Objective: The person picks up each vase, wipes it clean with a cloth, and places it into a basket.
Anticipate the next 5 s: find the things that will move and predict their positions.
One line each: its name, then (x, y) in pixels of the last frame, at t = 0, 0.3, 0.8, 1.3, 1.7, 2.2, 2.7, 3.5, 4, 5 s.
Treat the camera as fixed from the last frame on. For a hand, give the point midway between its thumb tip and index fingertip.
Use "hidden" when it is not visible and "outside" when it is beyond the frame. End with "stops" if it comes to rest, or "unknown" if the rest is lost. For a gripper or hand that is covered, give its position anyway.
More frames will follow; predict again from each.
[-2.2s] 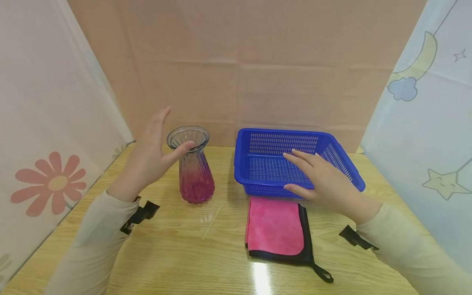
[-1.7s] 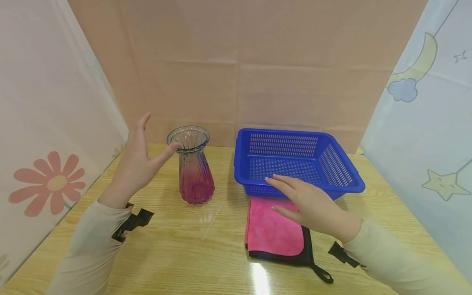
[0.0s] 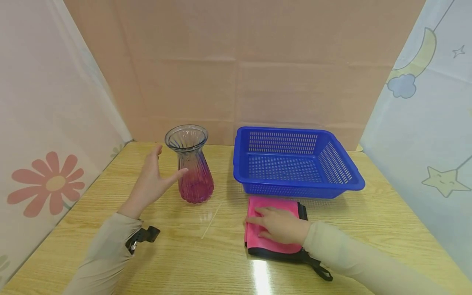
pink and black cloth: (277, 229) (277, 229) (277, 229) (276, 229) (276, 230) (276, 230) (275, 230) (266, 225) (255, 220) (250, 212)
left hand: (174, 156) (178, 157) (188, 158) (189, 159) stops
right hand: (255, 231) (253, 231) (254, 233) (257, 234) (258, 233) (252, 231) (257, 231) (262, 221) (260, 214) (258, 207)

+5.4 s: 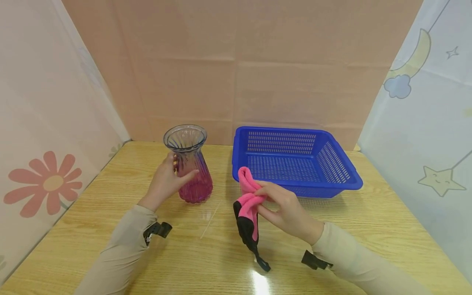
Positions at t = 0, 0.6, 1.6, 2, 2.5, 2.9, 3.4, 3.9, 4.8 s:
ribbed pink and blue glass vase: (192, 166) (191, 170) (190, 176) stops
pink and black cloth: (248, 209) (244, 207) (236, 203) (229, 198) (223, 190) (219, 183) (214, 176) (210, 173) (208, 174)
left hand: (190, 162) (187, 162) (187, 169) stops
right hand: (257, 203) (254, 201) (248, 197) (240, 191) (234, 182) (229, 176) (222, 169) (218, 165) (213, 164)

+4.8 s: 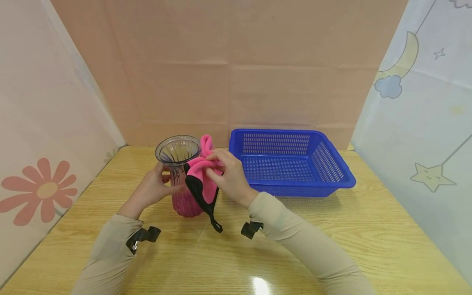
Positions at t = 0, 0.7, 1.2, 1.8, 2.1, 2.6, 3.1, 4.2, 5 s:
pink and black cloth: (203, 176) (201, 180) (202, 186) (203, 190) (204, 191) (205, 194) (206, 196) (205, 195) (202, 181)
right hand: (208, 165) (203, 169) (201, 176) (203, 180) (204, 182) (205, 185) (206, 186) (205, 186) (203, 169)

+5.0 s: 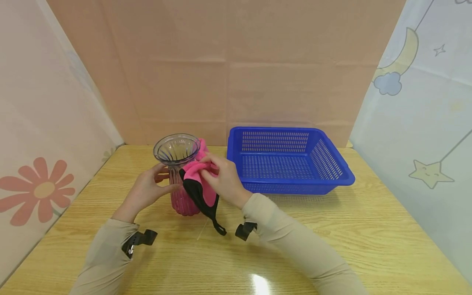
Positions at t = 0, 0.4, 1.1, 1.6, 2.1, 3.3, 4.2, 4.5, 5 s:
pink and black cloth: (201, 179) (201, 172) (199, 180) (199, 185) (200, 189) (207, 198) (205, 196) (202, 190) (200, 181)
right hand: (201, 168) (206, 161) (199, 169) (197, 173) (201, 178) (205, 190) (205, 186) (203, 180) (200, 169)

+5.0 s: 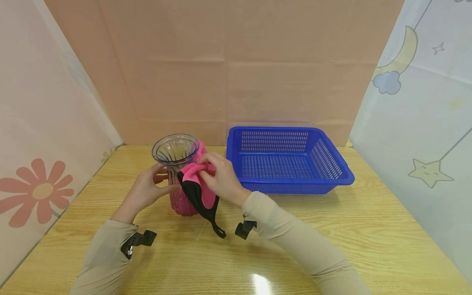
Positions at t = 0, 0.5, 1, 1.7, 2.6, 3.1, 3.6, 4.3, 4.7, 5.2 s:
pink and black cloth: (199, 181) (200, 174) (202, 170) (201, 172) (198, 177) (198, 182) (199, 187) (202, 192) stops
right hand: (200, 169) (204, 161) (205, 158) (204, 160) (199, 166) (197, 171) (198, 177) (202, 182) stops

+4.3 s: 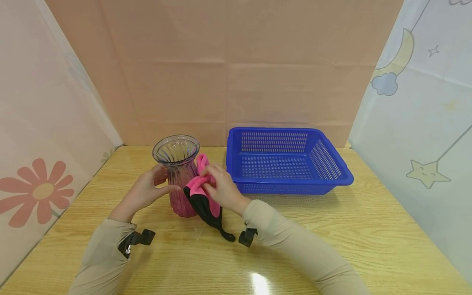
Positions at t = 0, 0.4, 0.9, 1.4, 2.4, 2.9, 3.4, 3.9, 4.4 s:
pink and black cloth: (203, 193) (204, 194) (205, 195) (203, 193) (199, 182) (200, 176) (200, 176) (199, 178) (198, 182)
right hand: (203, 183) (204, 185) (204, 184) (204, 183) (199, 171) (203, 164) (202, 165) (199, 167) (198, 172)

